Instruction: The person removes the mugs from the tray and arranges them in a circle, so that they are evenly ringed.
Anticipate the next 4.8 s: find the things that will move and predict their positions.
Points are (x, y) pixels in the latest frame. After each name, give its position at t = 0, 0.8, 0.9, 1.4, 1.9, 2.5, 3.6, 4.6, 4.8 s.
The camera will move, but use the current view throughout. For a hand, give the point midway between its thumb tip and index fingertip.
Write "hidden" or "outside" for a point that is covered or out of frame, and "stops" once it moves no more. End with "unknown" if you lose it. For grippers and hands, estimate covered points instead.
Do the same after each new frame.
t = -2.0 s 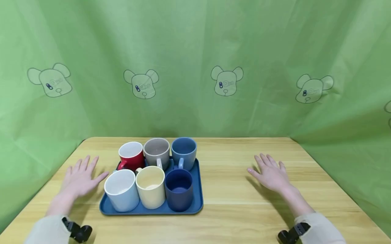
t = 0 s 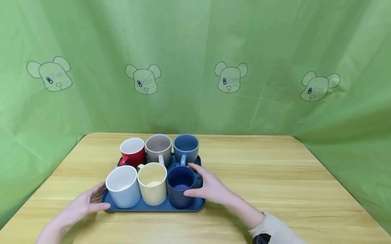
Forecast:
navy blue mug: (181, 187) (181, 187) (182, 186) (191, 189) (226, 177) (248, 160) (246, 153) stops
right hand: (196, 176) (190, 178) (190, 178) (199, 181) (235, 171) (256, 152) (258, 146) (249, 142) (230, 146)

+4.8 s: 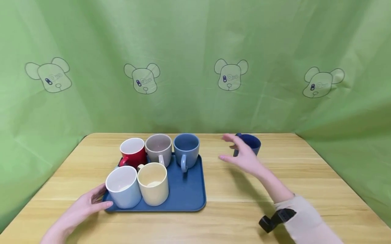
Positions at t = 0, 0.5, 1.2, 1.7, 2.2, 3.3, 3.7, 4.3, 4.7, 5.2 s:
cream mug: (153, 184) (153, 184) (153, 184) (153, 184) (155, 187) (209, 176) (221, 168) (225, 164) (226, 162) (228, 159)
right hand: (230, 145) (190, 163) (166, 173) (161, 176) (163, 177) (217, 167) (229, 159) (233, 155) (237, 154) (243, 153)

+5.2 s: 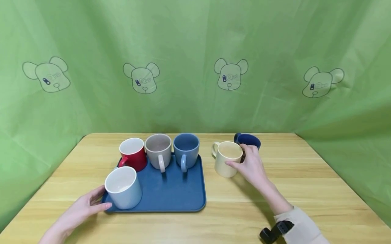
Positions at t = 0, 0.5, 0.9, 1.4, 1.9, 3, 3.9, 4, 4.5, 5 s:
pale blue mug with white interior: (123, 187) (123, 187) (123, 187) (123, 187) (123, 187) (123, 187) (123, 188) (123, 188) (126, 188) (142, 187)
right hand: (243, 153) (246, 151) (242, 147) (208, 152) (168, 168) (136, 183) (131, 182) (132, 182) (135, 182) (151, 180)

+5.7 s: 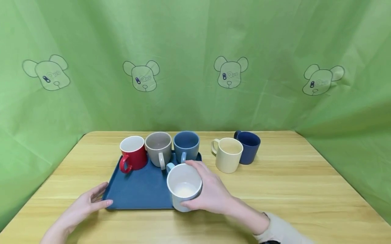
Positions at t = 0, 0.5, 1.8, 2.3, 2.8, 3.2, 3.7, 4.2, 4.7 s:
pale blue mug with white interior: (185, 187) (215, 182) (280, 171) (278, 167) (273, 164) (269, 162) stops
right hand: (192, 180) (223, 176) (290, 161) (289, 157) (286, 154) (282, 153) (281, 152) (289, 148) (266, 140)

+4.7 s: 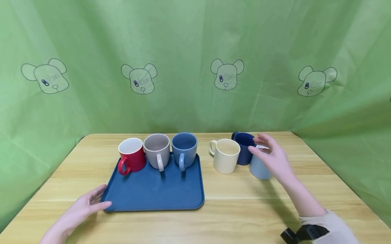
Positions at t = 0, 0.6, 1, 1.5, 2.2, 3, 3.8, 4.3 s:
slate blue mug: (185, 150) (185, 150) (185, 150) (185, 150) (185, 151) (202, 156) (227, 169) (230, 174)
right hand: (262, 140) (216, 150) (198, 158) (189, 164) (193, 164) (213, 171) (236, 186) (239, 191)

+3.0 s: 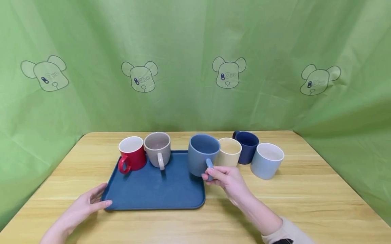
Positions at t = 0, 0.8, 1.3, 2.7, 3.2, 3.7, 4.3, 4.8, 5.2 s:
slate blue mug: (203, 155) (229, 169) (232, 174) stops
right hand: (214, 171) (237, 186) (240, 191) (255, 179) (241, 161) (189, 160) (174, 157) (168, 161) (168, 161)

